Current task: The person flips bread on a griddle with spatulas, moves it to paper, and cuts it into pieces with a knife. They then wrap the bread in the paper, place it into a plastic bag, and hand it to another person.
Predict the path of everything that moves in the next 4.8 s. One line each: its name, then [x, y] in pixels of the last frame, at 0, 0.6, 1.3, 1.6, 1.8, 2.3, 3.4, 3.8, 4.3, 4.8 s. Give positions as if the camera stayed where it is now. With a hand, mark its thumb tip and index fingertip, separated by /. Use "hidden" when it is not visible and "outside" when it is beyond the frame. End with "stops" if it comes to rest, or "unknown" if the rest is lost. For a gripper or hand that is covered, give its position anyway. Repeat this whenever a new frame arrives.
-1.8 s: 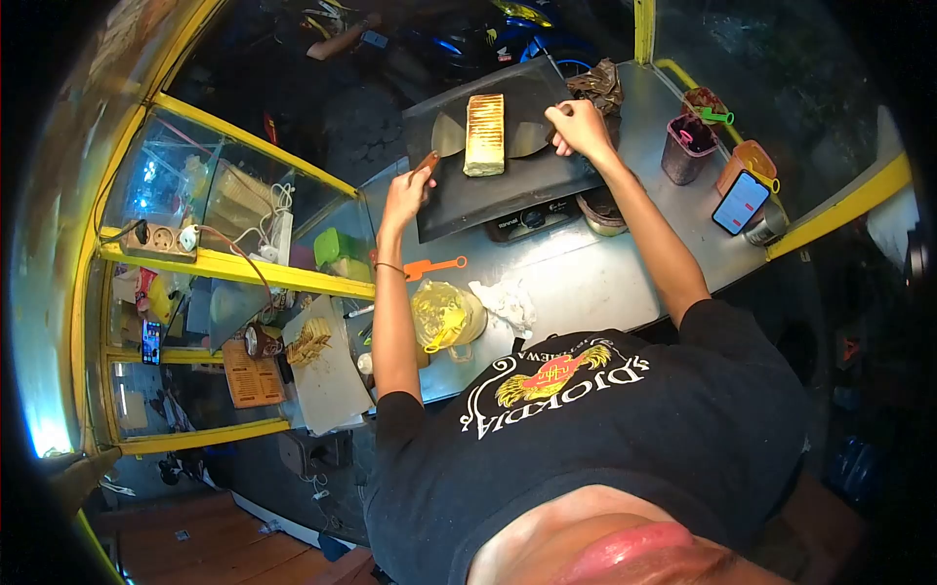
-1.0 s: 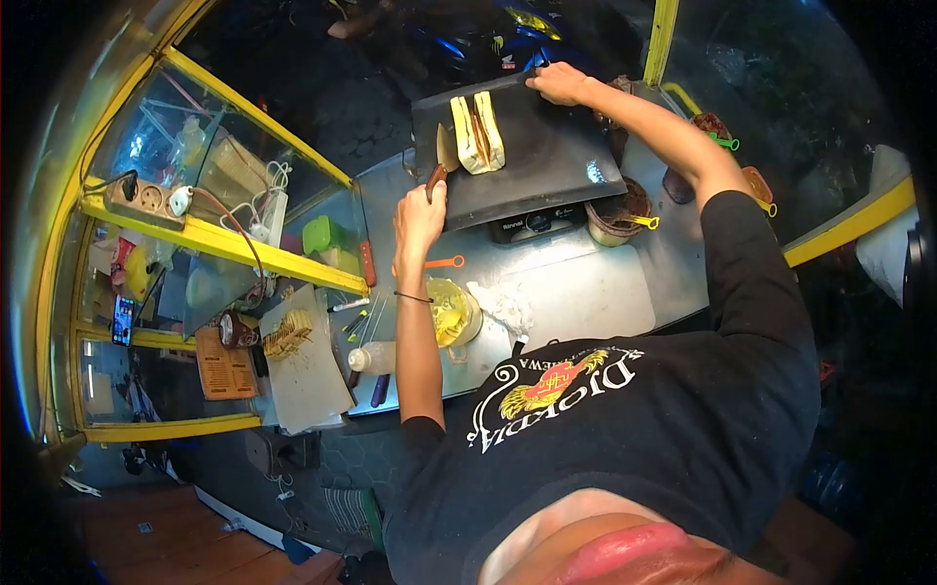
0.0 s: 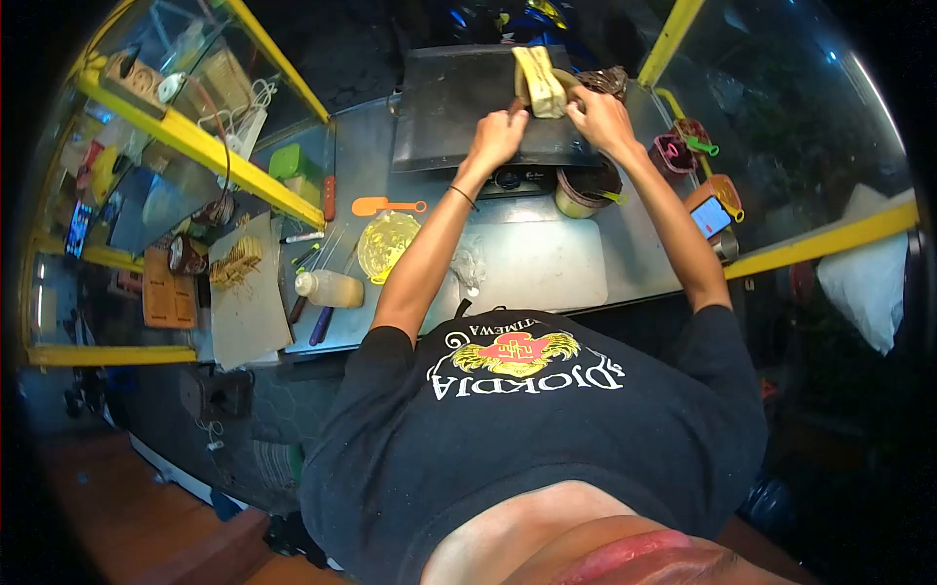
toasted bread loaf with filling: [540, 82] [477, 66] [455, 88] [493, 77] stops
metal spatula with reddish wooden handle: [520, 99] hidden hidden [478, 113] [475, 130] [469, 161] stops
metal spatula with brown wooden handle: [568, 88] [501, 77] [490, 97] [525, 90] [553, 111] [566, 127] stops
yellow plastic spatula: [387, 263] [387, 263] [387, 263] [387, 263] [387, 263] [387, 263] [397, 247] [407, 262] [430, 184] [492, 102]
left hand: [526, 108]/[514, 122] [477, 94]/[459, 107] [475, 123]/[456, 140] [489, 120]/[471, 137] [479, 148]/[478, 168] [469, 272]/[482, 277] [413, 288]/[375, 281] [415, 283]/[371, 276] [434, 254]/[455, 252] [474, 189]/[479, 209]
right hand: [570, 102]/[575, 96] [496, 81]/[499, 74] [487, 111]/[488, 98] [528, 102]/[530, 94] [573, 111]/[570, 112] [405, 233]/[398, 217] [384, 234]/[382, 223] [404, 254]/[403, 258] [465, 161]/[462, 168] [517, 108]/[518, 103]

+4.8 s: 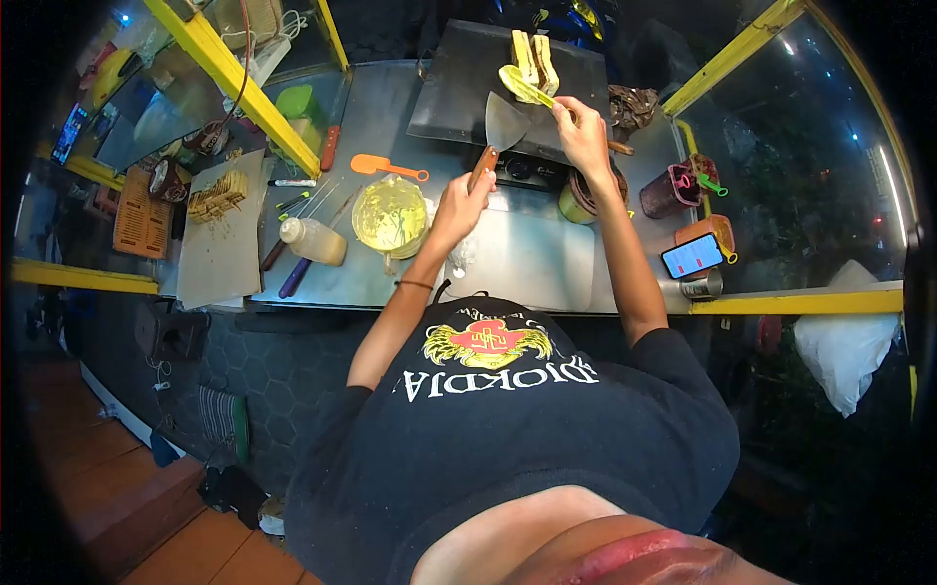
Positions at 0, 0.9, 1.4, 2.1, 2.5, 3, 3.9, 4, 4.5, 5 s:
toasted bread loaf with filling: [534, 63] [534, 63] [534, 63] [526, 66] [523, 79] [552, 96] [538, 71] stops
metal spatula with reddish wooden handle: [499, 136] [492, 130] [472, 103] [506, 81] [499, 93] [539, 123] [486, 134] [486, 134] hidden hidden
metal spatula with brown wooden handle: [616, 145] [616, 145] [582, 126] [567, 87] [571, 95] [587, 108] [524, 140] [524, 140] hidden hidden
yellow plastic spatula: [530, 89] [395, 219] hidden hidden hidden [398, 211] [398, 211] [398, 211] [398, 211] hidden
left hand: [493, 170]/[491, 191] [501, 163]/[501, 177] [473, 134]/[469, 150] [508, 99]/[492, 108] [500, 106]/[479, 121] [547, 144]/[524, 151] [378, 275]/[403, 292] [264, 273]/[279, 291] [184, 298]/[177, 295] [178, 292]/[179, 297]
right hand: [556, 102]/[557, 98] [401, 210]/[407, 199] [609, 141]/[620, 139] [598, 72]/[589, 76] [601, 74]/[595, 78] [589, 118]/[596, 109] [516, 156]/[509, 148] [348, 191]/[343, 184] [199, 188]/[198, 191] [239, 154]/[242, 144]

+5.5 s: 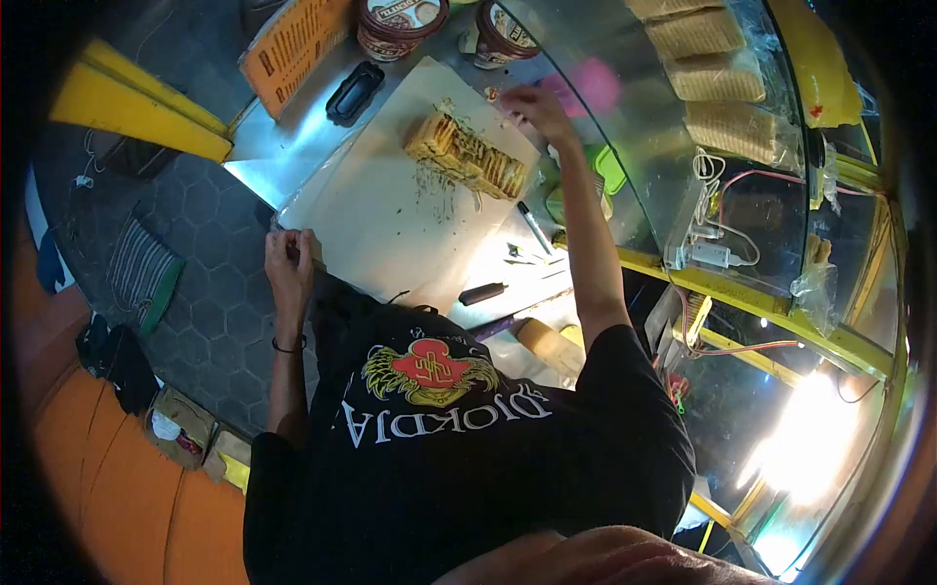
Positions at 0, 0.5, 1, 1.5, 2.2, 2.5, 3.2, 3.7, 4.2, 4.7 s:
brown wrapping paper sheet: [417, 190] [417, 190] [421, 194] [431, 190] [439, 173] [420, 187] [429, 165] [424, 188] stops
left hand: [306, 227]/[299, 237] [307, 227]/[300, 236] [319, 217]/[324, 238] [335, 227]/[337, 232] [397, 245]/[397, 212] [350, 258]/[353, 223] [410, 136]/[398, 119] [404, 227]/[447, 171] stops
right hand: [505, 104]/[504, 94] [494, 93]/[494, 95] [447, 106]/[444, 105] [507, 119]/[500, 112] [454, 266]/[458, 241] [428, 296]/[430, 292] [450, 240]/[474, 182] [459, 246]/[462, 174] stops

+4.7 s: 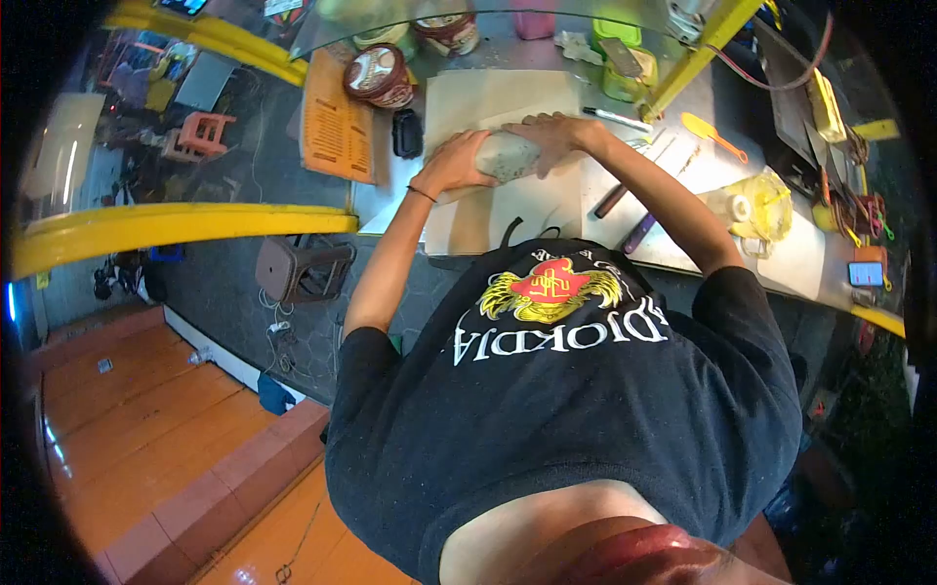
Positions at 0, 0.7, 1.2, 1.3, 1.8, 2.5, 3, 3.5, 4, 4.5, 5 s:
brown wrapping paper sheet: [507, 155] [517, 155] [520, 135] [520, 134] [522, 140] [527, 138] [526, 140] [525, 140] [495, 138] [507, 174] [515, 179]
small green stapler: [628, 148] [628, 148] [628, 148] [628, 148] [628, 148] [628, 148] [580, 139] [569, 134] [609, 139] stops
left hand: [493, 182]/[487, 127] [497, 183]/[492, 130] [493, 133]/[489, 125] [539, 113]/[539, 109] [569, 103]/[568, 99] [573, 115]/[565, 115] [577, 119]/[567, 122] [574, 113]/[567, 106] [471, 174]/[477, 171] [526, 112]/[531, 115] [558, 129]/[554, 128]
right hand: [545, 171]/[501, 122] [557, 166]/[517, 131] [594, 116]/[597, 116] [573, 138]/[575, 136] [555, 124]/[561, 112] [588, 136]/[588, 122] [585, 142]/[591, 121] [570, 134]/[574, 119] [547, 115]/[543, 105] [529, 132]/[538, 134] [558, 139]/[559, 136]

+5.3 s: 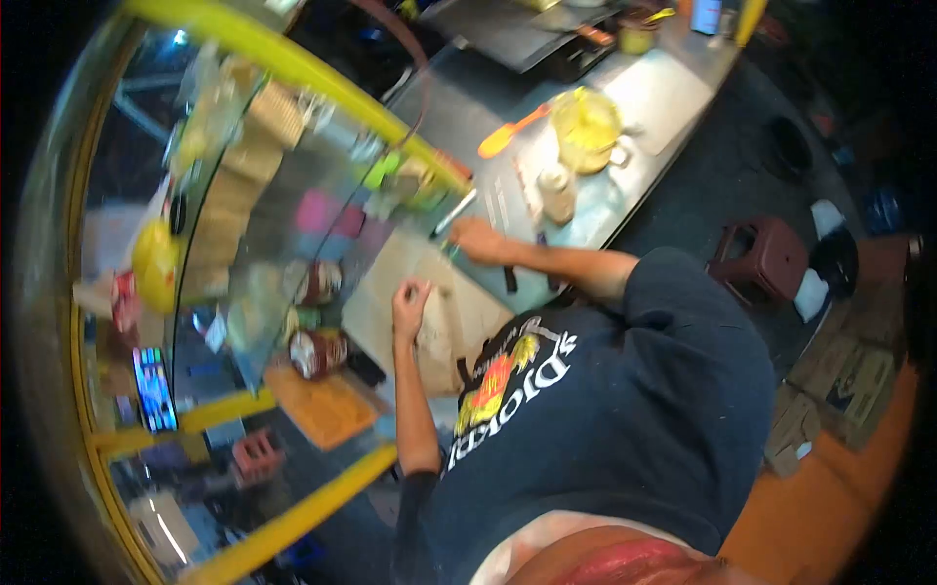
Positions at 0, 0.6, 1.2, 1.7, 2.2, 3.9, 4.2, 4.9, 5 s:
metal spatula with reddish wooden handle: [570, 24] [570, 24] [570, 24] [570, 24] [502, 8] [550, 27] [551, 37] stops
metal spatula with brown wooden handle: outside outside outside outside outside outside [591, 5] stops
small green stapler: [452, 249] [446, 282] [466, 259] [473, 250] stops
left hand: [427, 281]/[423, 283] [418, 282]/[418, 289] [402, 278]/[403, 280] [603, 39]/[606, 53] [522, 7]/[528, 27] [566, 24]/[577, 41] [682, 112]/[686, 112] [635, 460]/[632, 458] [627, 468]/[627, 467]
right hand: [464, 241]/[455, 235] [446, 290]/[438, 276] [476, 296]/[463, 275] outside outside outside outside unknown

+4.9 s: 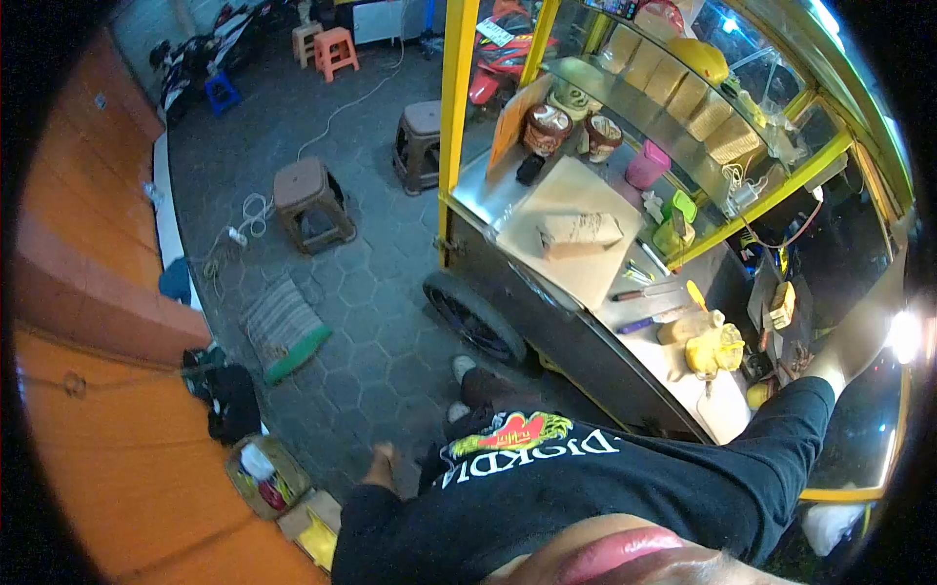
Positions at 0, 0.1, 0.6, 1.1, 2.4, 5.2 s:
left hand: [400, 446]/[397, 443] [394, 438]/[392, 438] [387, 269]/[390, 272] [388, 319]/[389, 323] unknown

